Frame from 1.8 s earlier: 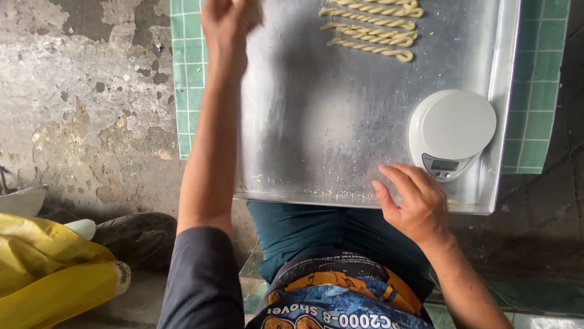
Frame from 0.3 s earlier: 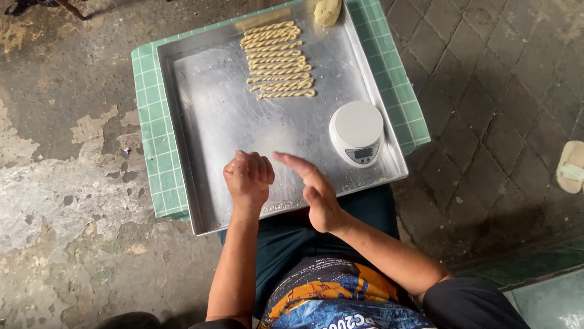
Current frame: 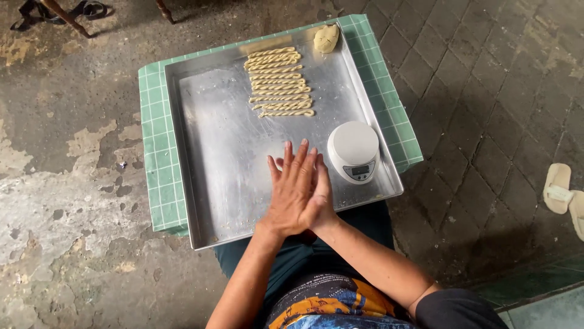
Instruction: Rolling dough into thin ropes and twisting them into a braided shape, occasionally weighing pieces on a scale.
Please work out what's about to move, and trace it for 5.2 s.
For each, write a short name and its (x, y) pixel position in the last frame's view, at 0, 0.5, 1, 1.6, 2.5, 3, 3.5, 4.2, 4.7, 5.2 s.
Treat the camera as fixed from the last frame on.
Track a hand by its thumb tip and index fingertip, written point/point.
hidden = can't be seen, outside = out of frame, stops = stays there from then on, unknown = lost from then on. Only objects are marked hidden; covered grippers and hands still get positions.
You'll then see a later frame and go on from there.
small pale dough ball: hidden hidden (271, 197) (309, 179) (297, 181) (290, 182) (258, 205) (303, 188) (244, 202) (318, 179)
left hand: (326, 194)/(317, 157) (261, 171)/(273, 154) (259, 168)/(272, 187) (315, 220)/(298, 176) (303, 207)/(298, 161) (253, 181)/(277, 164) (238, 171)/(256, 198) (267, 190)/(279, 165) (212, 172)/(238, 193) (319, 238)/(319, 190)
right hand: (313, 160)/(300, 154) (282, 176)/(283, 182) (306, 172)/(294, 151) (314, 142)/(311, 173) (309, 157)/(290, 165) (281, 190)/(283, 184) (308, 182)/(289, 170) (307, 167)/(304, 184) (307, 186)/(291, 172) (330, 154)/(318, 167)

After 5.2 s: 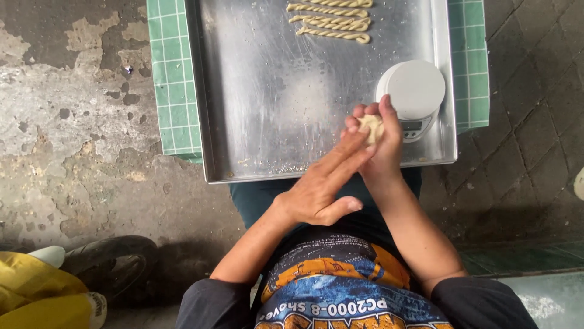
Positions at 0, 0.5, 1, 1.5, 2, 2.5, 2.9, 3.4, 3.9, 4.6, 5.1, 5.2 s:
small pale dough ball: (370, 129) (294, 120) (337, 126) (379, 131) (272, 130) (361, 125) (345, 146) (266, 145) (377, 142) (372, 158) (376, 156) (378, 147)
left hand: (363, 203)/(375, 145) (277, 118)/(293, 102) (305, 115)/(302, 134) (334, 188)/(344, 139) (248, 106)/(272, 117) (373, 200)/(377, 143) (301, 144)/(324, 123) (253, 112)/(267, 136) (361, 158)/(367, 142) (284, 6)/(283, 11) (274, 17)/(283, 11) (266, 18)/(275, 7)
right hand: (388, 97)/(368, 111) (309, 199)/(287, 146) (369, 122)/(338, 112) (388, 96)/(373, 119) (333, 184)/(315, 137) (388, 105)/(357, 104) (346, 134)/(339, 140) (363, 144)/(337, 126) (384, 118)/(368, 136) (349, 148)/(360, 154) (355, 146)/(362, 152) (366, 141)/(363, 149)

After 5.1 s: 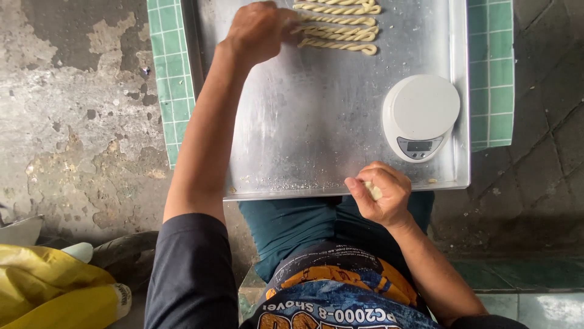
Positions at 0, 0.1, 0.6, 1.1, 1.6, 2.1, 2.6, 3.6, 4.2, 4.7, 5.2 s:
small pale dough ball: (372, 190) (375, 181) (364, 173) (354, 166) (358, 165) (362, 165) (367, 165) (342, 173) (289, 180) (363, 180) (287, 197)
left hand: (274, 33)/(283, 26) (263, 37)/(273, 25) (344, 175)/(353, 156) (292, 174)/(295, 144) (275, 150)/(313, 148) (358, 149)/(359, 97) (267, 31)/(269, 37) (305, 180)/(307, 143) (271, 137)/(290, 166) (327, 243)/(334, 182) (273, 149)/(302, 157)
right hand: (350, 179)/(358, 184) (361, 175)/(360, 180) (354, 139)/(337, 132) (341, 159)/(339, 149) (290, 183)/(276, 159) (367, 134)/(340, 133) (397, 138)/(364, 151) (348, 144)/(335, 163) (345, 187)/(325, 153) (385, 136)/(361, 169) (296, 270)/(278, 207)

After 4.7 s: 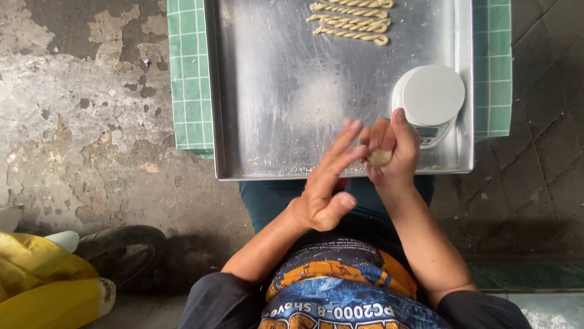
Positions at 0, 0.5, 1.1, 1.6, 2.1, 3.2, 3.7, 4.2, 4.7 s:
small pale dough ball: (379, 157) (306, 169) (311, 172) (315, 175) (330, 172) (316, 152) (325, 149) (329, 165) (333, 149)
left hand: (354, 201)/(362, 142) (290, 129)/(317, 137) (381, 214)/(389, 147) (291, 134)/(329, 126) (318, 143)/(331, 156) (334, 159)/(328, 134) (324, 155)/(333, 124) (323, 157)/(342, 146) (331, 155)/(335, 116)
right hand: (402, 113)/(377, 146) (321, 230)/(306, 167) (378, 120)/(358, 130) (306, 187)/(294, 157) (367, 152)/(344, 130) (350, 156)/(343, 124) (339, 152)/(332, 136) (357, 143)/(329, 138) (331, 156)/(328, 129)

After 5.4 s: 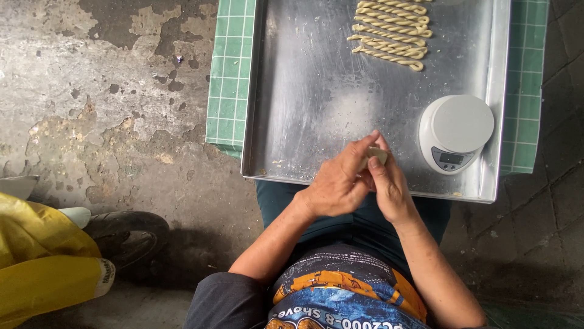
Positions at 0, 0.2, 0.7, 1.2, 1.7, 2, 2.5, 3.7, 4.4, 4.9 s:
small pale dough ball: (374, 157) (384, 151) (385, 157) (383, 153) (375, 153) (370, 156) (378, 155) (370, 159) (366, 163) (361, 158)
left hand: (360, 176)/(375, 133) (365, 178)/(377, 127) (365, 163)/(376, 136) (362, 159)/(377, 142) (370, 167)/(367, 132) (370, 169)/(370, 136) (372, 169)/(376, 141) (363, 173)/(367, 144) (373, 176)/(371, 140) (359, 180)/(364, 135)
right hand: (375, 156)/(378, 128) (375, 154)/(374, 134) (370, 160)/(376, 135) (368, 163)/(378, 142) (369, 157)/(368, 143) (369, 161)/(370, 141) (365, 168)/(380, 136) (377, 163)/(374, 140) (376, 155)/(369, 164) (369, 172)/(375, 144)

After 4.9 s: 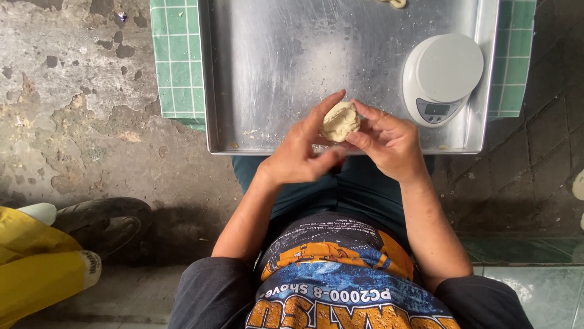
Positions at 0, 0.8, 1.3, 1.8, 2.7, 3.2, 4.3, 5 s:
small pale dough ball: (340, 122) (328, 127) (331, 125) (340, 130) (351, 130) (358, 131) (399, 129) (332, 152)
left hand: (340, 147)/(342, 93) (332, 124)/(343, 104) (320, 113)/(346, 94) (338, 139)/(343, 87) (364, 143)/(362, 95) (312, 118)/(328, 80) (395, 198)/(398, 144) (335, 103)/(342, 142)
right hand: (350, 136)/(354, 102) (342, 144)/(342, 113) (342, 133)/(345, 113) (342, 144)/(344, 102) (385, 101)/(350, 88) (373, 118)/(350, 121) (420, 87)/(412, 122) (411, 136)/(384, 106)

